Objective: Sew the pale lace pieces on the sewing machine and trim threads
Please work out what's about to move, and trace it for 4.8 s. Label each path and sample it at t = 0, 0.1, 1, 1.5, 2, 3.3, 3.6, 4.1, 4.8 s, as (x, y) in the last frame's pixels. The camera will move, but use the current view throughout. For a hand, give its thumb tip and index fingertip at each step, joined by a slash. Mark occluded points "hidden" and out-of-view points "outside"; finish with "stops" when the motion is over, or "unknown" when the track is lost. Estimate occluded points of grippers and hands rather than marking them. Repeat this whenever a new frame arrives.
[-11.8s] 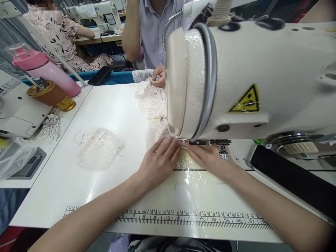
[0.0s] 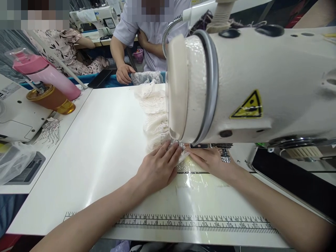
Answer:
pale lace piece: (171, 148) (172, 148) (175, 153) (173, 156) (173, 156) (175, 164) (174, 164) (173, 164) (176, 160)
left hand: (177, 163)/(182, 149) (177, 163)/(183, 151) (167, 160)/(174, 156) (173, 164)/(172, 167) (173, 164)/(173, 168) (175, 170)/(183, 150) (176, 170)/(183, 151) (172, 167)/(183, 151) (176, 166)/(184, 148)
right hand: (192, 154)/(183, 147) (191, 153)/(183, 149) (186, 161)/(184, 162) (186, 169)/(180, 172) unknown

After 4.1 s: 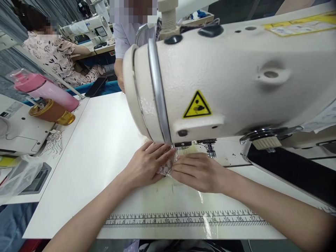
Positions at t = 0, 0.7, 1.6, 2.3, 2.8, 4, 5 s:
pale lace piece: (166, 163) (170, 159) (159, 146) (155, 141) (150, 138) (150, 137) (148, 134)
left hand: (166, 167)/(176, 150) (170, 165)/(177, 147) (169, 161)/(175, 157) (162, 156)/(169, 155) (167, 159)/(175, 146) (170, 159)/(174, 147) (168, 157)/(172, 146)
right hand: (176, 171)/(175, 174) (185, 161)/(180, 165) unknown

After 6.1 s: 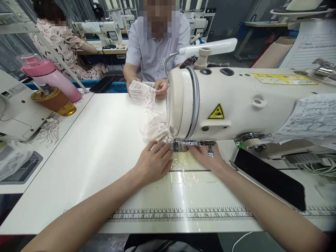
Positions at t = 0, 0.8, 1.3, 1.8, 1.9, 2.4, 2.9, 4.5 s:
pale lace piece: (156, 130) (160, 134) (163, 130) (148, 126) (150, 129) (152, 136) (152, 134) (131, 203)
chain of pale lace pieces: (143, 95) (143, 95) (143, 95) (143, 95) (143, 95) (143, 95) (143, 95) (101, 169)
small black thread snips: hidden hidden hidden (217, 138) (205, 142) (174, 148) (175, 146) (178, 149)
left hand: (171, 157)/(174, 151) (180, 149)/(180, 145) (170, 144)/(172, 138) (152, 137)/(154, 136) (152, 142)/(156, 139) (160, 153)/(156, 151) (156, 153)/(156, 150) (147, 217)/(145, 215)
right hand: (189, 141)/(188, 146) (187, 138)/(191, 133) (214, 136)/(218, 127) (220, 144)/(220, 136) (218, 153)/(208, 141) (178, 159)/(178, 150) (184, 156)/(175, 146) (182, 155)/(179, 148)

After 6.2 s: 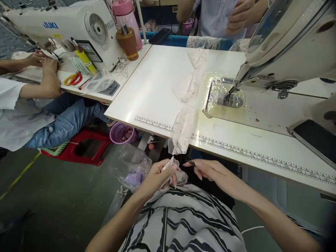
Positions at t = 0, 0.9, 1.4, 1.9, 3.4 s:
pale lace piece: (173, 172) (170, 170) (151, 178) (161, 196) (148, 219)
chain of pale lace pieces: (189, 98) (185, 96) (189, 97) (181, 106) (181, 115)
small black thread snips: (189, 164) (177, 157) (161, 188) hidden (146, 208)
left hand: (177, 162)/(179, 170) (177, 171)/(175, 170) (164, 147)/(170, 149) (167, 146)/(178, 157) (171, 139)/(180, 142)
right hand: (196, 160)/(201, 179) (180, 161)/(172, 163) (164, 183)/(158, 184) (172, 180)/(160, 182) (138, 224)/(133, 221)

